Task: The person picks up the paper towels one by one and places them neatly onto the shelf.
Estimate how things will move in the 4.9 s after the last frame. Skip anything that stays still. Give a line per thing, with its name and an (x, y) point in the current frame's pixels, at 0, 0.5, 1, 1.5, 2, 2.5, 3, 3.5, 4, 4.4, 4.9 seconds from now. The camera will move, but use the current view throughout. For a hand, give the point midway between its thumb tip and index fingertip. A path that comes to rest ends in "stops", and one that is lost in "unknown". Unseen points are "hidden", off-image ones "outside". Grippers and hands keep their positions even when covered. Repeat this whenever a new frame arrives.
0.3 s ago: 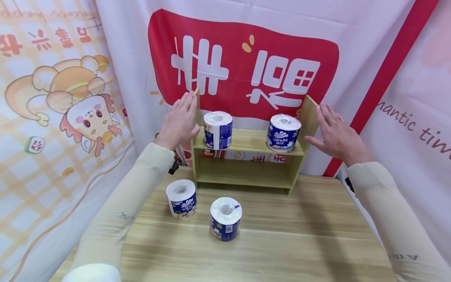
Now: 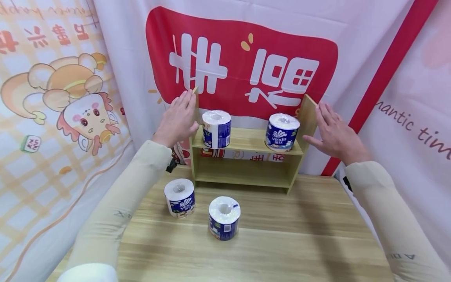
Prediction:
left hand: (195, 110) (196, 109) (198, 112) (200, 125) (201, 144) (210, 167) (218, 191) (221, 209) (225, 215) (225, 217) (225, 220)

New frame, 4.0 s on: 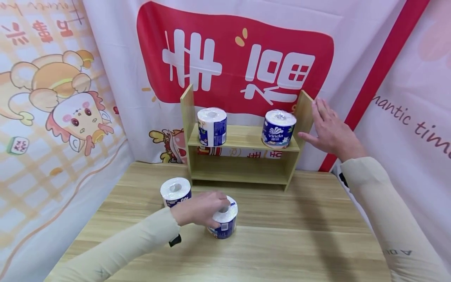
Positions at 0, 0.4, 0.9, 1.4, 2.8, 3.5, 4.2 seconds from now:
blue-wrapped paper roll: (222, 216) (222, 216) (222, 217) (223, 216) (228, 214) (234, 202) (244, 187)
left hand: (222, 215) (222, 216) (222, 220) (223, 221) (224, 217) (232, 206) (241, 191)

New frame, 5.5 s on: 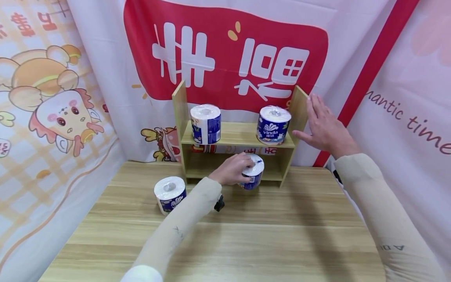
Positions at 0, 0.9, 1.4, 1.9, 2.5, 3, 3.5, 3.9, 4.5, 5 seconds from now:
blue-wrapped paper roll: (249, 172) (255, 167) stops
left hand: (250, 174) (254, 170) (256, 170) (256, 168) (256, 165) (255, 165) (250, 164) (240, 163) (224, 164) (201, 174)

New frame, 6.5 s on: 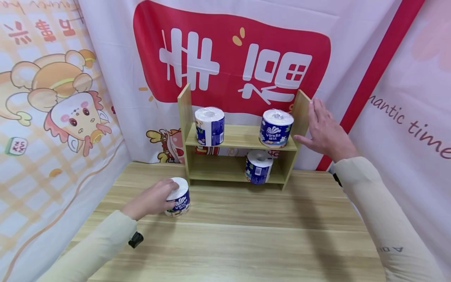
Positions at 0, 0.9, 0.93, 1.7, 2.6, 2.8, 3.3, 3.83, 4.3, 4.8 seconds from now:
blue-wrapped paper roll: (175, 197) (175, 196) (175, 196) (175, 196) (175, 197) (176, 198) (180, 199) (185, 199) (193, 198) (199, 197)
left hand: (174, 195) (175, 197) (175, 197) (177, 196) (177, 197) (177, 198) (181, 199) (186, 200) (194, 199) (200, 198)

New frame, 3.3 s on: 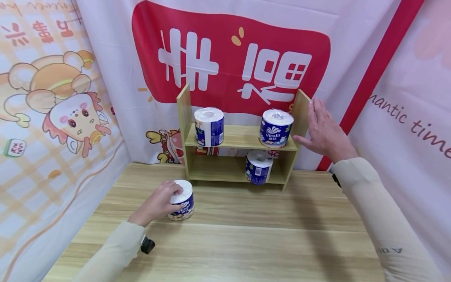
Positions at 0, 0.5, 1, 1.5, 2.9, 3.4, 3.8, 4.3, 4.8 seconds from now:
blue-wrapped paper roll: (179, 200) (184, 200) (192, 198) (198, 197) (217, 183) (221, 177) (223, 175) (224, 171) (223, 170)
left hand: (180, 200) (186, 200) (194, 199) (200, 199) (218, 186) (221, 181) (222, 179) (223, 176) (221, 175)

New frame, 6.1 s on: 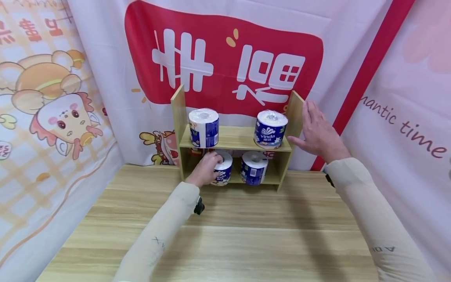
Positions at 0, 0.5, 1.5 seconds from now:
left hand: (217, 169) (217, 166) (207, 166)

